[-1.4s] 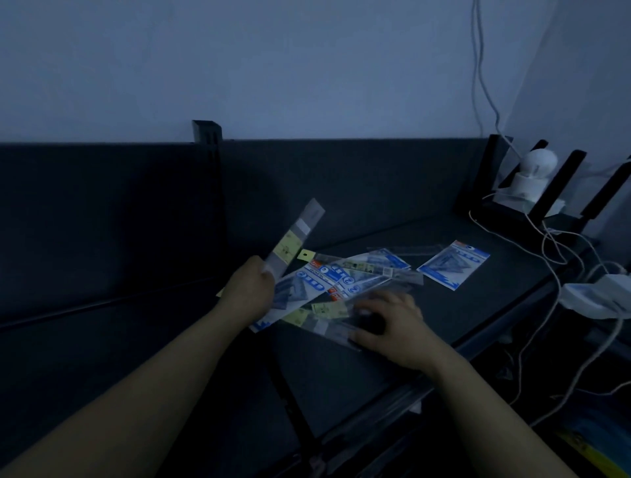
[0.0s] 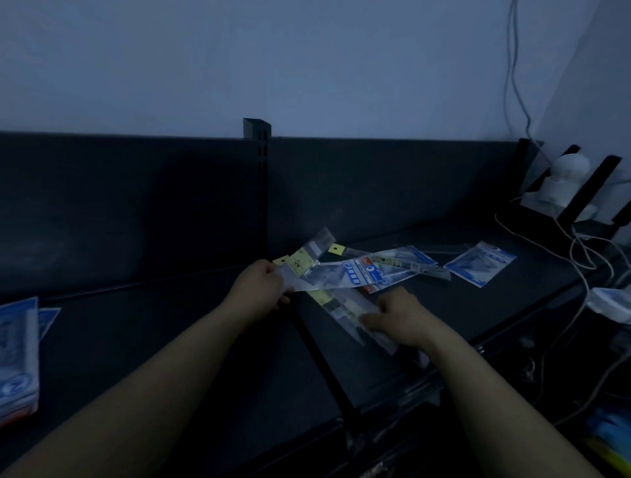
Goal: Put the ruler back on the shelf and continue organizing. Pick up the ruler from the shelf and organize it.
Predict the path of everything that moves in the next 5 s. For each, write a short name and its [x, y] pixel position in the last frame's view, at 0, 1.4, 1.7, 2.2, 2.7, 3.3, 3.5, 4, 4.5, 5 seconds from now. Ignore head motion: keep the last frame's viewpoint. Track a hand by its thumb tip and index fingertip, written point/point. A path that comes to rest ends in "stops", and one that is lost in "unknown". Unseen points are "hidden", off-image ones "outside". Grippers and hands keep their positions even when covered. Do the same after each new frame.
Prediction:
clear ruler with yellow label: [301, 261] [323, 293] [357, 299] [346, 266] [370, 255] [373, 261] [371, 259] [371, 245] [223, 283] hidden
bunch of clear rulers with yellow tags: [357, 317] [441, 312] [367, 294] [352, 288] [369, 276] [369, 280] [367, 278] [369, 266] [234, 308] outside
clear ruler with yellow tag and white label: [392, 263] [392, 263] [392, 263] [410, 262] [406, 251] [418, 245] [424, 240] [418, 250] [275, 275] outside
left hand: [281, 271]/[286, 274] [322, 322]/[336, 314] [359, 316]/[366, 310] [361, 288]/[354, 275] [374, 269]/[374, 258] [378, 271]/[377, 262] [378, 271]/[376, 261] [381, 256]/[373, 250] [243, 292]/[238, 284] unknown
right hand: [360, 318]/[377, 322] [465, 325]/[472, 345] [396, 316]/[388, 325] [397, 276]/[389, 270] [428, 263]/[427, 254] [433, 260]/[428, 252] [431, 255]/[435, 252] [410, 250]/[404, 250] [265, 276]/[264, 275] outside

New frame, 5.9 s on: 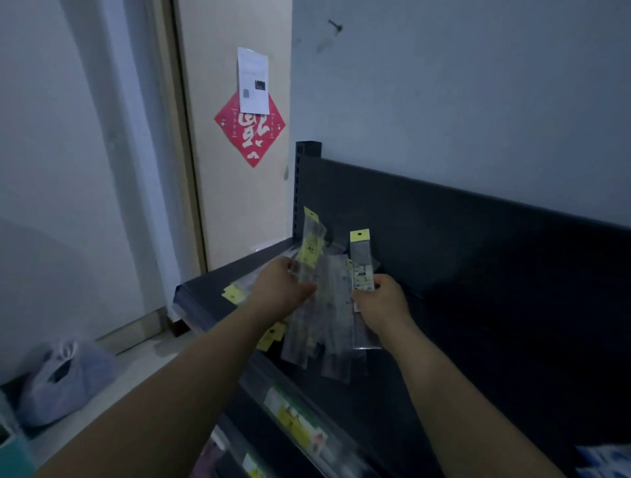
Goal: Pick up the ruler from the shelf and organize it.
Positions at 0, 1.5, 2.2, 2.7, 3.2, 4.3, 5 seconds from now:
clear ruler with yellow tag and white label: [364, 288] [337, 283] hidden hidden hidden hidden hidden
left hand: [316, 281]/[298, 267] [308, 258]/[309, 258] [610, 465]/[597, 445] unknown
right hand: [355, 290]/[354, 286] [344, 283]/[359, 282] outside unknown

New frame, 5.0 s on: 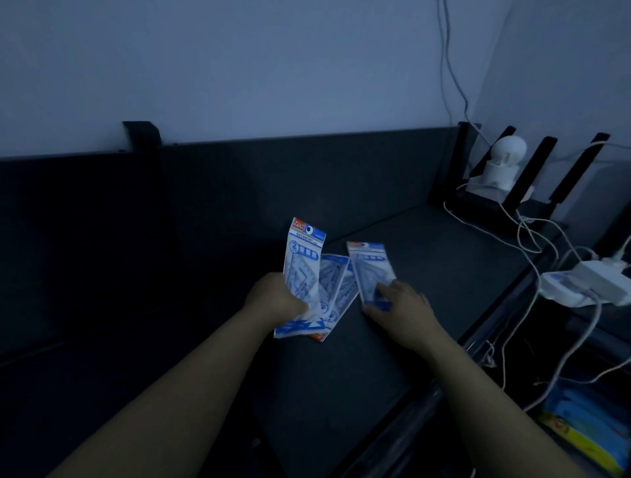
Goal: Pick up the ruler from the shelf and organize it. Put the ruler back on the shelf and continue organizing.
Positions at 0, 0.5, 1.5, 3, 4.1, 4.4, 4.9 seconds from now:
blue and white set square pack: [303, 278] [307, 274] [90, 341] hidden hidden hidden hidden
blue and white set square pack: [335, 291] [337, 294] [168, 323] hidden hidden hidden hidden
blue and white set square pack: [373, 275] [352, 315] [187, 373] hidden hidden hidden hidden
left hand: [304, 307]/[302, 295] [311, 305]/[307, 292] [131, 373]/[127, 334] unknown
right hand: [363, 304]/[375, 291] [346, 344]/[346, 291] [177, 346]/[182, 306] unknown

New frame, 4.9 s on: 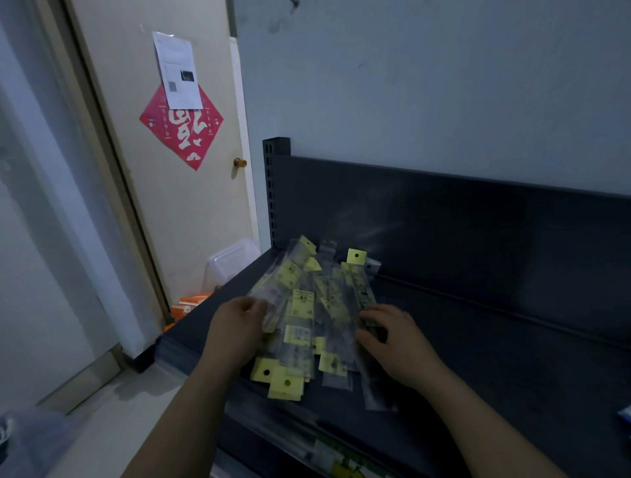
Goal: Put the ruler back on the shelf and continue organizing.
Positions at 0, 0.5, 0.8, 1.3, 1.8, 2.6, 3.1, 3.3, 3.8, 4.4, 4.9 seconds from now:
stack of clear sleeved rulers with yellow tags: [281, 283] [246, 264] [245, 273] [240, 253] [329, 236] [311, 255] [296, 257] [304, 262] [308, 268] [248, 267] [253, 264]
clear sleeved ruler with yellow tag: hidden [272, 294] [271, 299] [327, 238] [367, 257] hidden hidden hidden hidden hidden hidden
clear sleeved ruler with yellow tag: hidden hidden hidden hidden hidden [367, 303] [369, 302] [377, 293] [324, 274] [256, 267] [261, 267]
left hand: [264, 297]/[271, 312] [228, 290]/[244, 301] [223, 295]/[238, 296] [241, 292]/[248, 289] [301, 276]/[317, 267] [304, 275]/[312, 286] [291, 279]/[298, 294] [292, 281]/[307, 299] [314, 288]/[323, 289] [241, 289]/[257, 287] [245, 288]/[258, 287]
right hand: [357, 328]/[358, 308] [283, 318]/[291, 286] [269, 328]/[273, 312] [369, 244]/[360, 251] [431, 237]/[411, 234] [387, 286]/[390, 288] [371, 329]/[397, 340] [379, 316]/[386, 325] [344, 293]/[345, 291] [320, 303]/[336, 279] [351, 308]/[352, 304]

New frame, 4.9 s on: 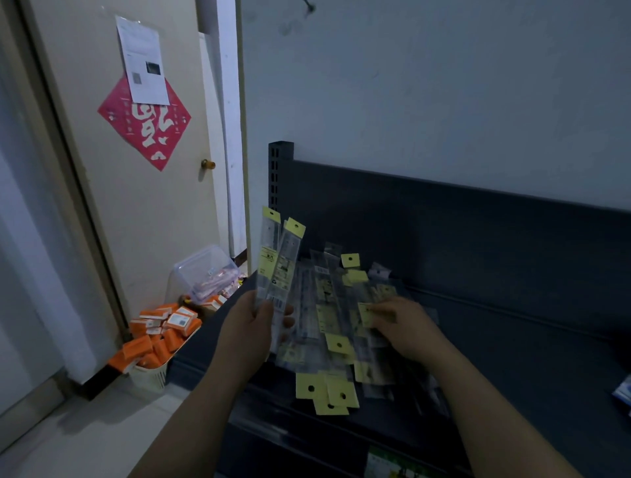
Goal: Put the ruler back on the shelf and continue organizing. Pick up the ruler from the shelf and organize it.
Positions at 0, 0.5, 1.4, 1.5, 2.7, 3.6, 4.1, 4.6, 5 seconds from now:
stack of clear sleeved rulers with yellow tags: [275, 273] [275, 274] [329, 275] [332, 277] [299, 263] [343, 278] [358, 287] [359, 291] [335, 278]
clear sleeved ruler with yellow tag: [284, 276] [284, 276] [339, 278] [341, 279] hidden hidden hidden hidden hidden
clear sleeved ruler with yellow tag: [329, 307] [329, 306] [374, 316] [370, 309] hidden hidden hidden hidden hidden
clear sleeved rulers with yellow labels: hidden hidden hidden hidden [387, 316] [385, 286] [374, 289] [361, 293] [345, 284]
left hand: [270, 299]/[281, 297] [270, 299]/[283, 299] [312, 291]/[323, 309] [328, 311]/[330, 312] [299, 295]/[310, 296] [349, 304]/[352, 305] [375, 328]/[372, 310] [374, 326]/[374, 310] [338, 299]/[347, 302]
right hand: [371, 315]/[368, 310] [326, 329]/[358, 323] [428, 307]/[423, 298] [416, 300]/[414, 289] [388, 331]/[409, 337] [389, 304]/[368, 304] [375, 307]/[363, 306] [368, 311]/[367, 310] [389, 310]/[382, 305]

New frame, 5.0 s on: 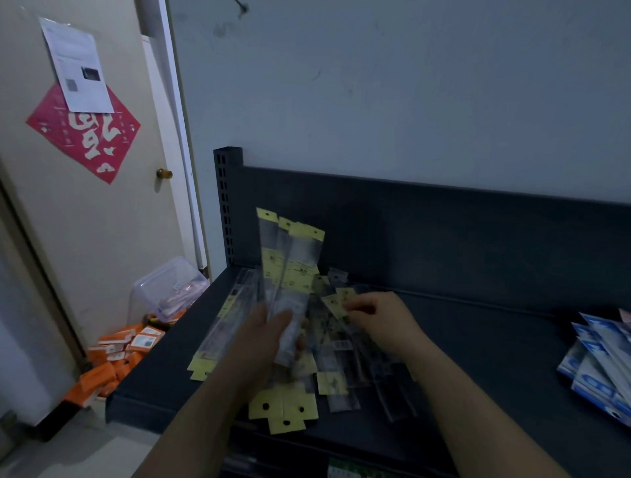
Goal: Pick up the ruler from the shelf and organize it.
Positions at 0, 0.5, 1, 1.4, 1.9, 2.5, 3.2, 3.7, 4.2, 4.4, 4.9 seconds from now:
stack of clear sleeved rulers with yellow tags: [288, 286] [254, 286] [253, 291] [286, 282] [215, 293] [211, 309] [217, 307] [241, 298] [316, 293] [348, 298] [419, 315]
clear sleeved rulers with yellow labels: [298, 291] [262, 286] [262, 290] hidden hidden hidden hidden hidden hidden hidden hidden
clear sleeved ruler with yellow tag: [345, 320] [346, 311] [346, 283] [300, 292] hidden hidden hidden hidden hidden hidden hidden
clear sleeved ruler with yellow label: hidden hidden hidden hidden hidden [317, 338] [325, 339] [347, 290] [371, 317] [385, 310] [424, 303]
left hand: [291, 308]/[302, 310] [256, 301]/[269, 302] [258, 306]/[268, 303] [300, 302]/[299, 290] [225, 313]/[231, 308] [220, 322]/[227, 319] [226, 322]/[234, 317] [244, 313]/[255, 317] [316, 293]/[325, 311] [343, 318]/[347, 320] [422, 334]/[435, 336]
right hand: [348, 312]/[341, 307] [349, 323]/[358, 320] [365, 293]/[360, 310] [315, 302]/[299, 292] [314, 357]/[313, 331] [319, 339]/[303, 325] [308, 360]/[342, 329] [370, 309]/[364, 322] [417, 307]/[415, 297] [426, 291]/[430, 290] [409, 304]/[399, 304]

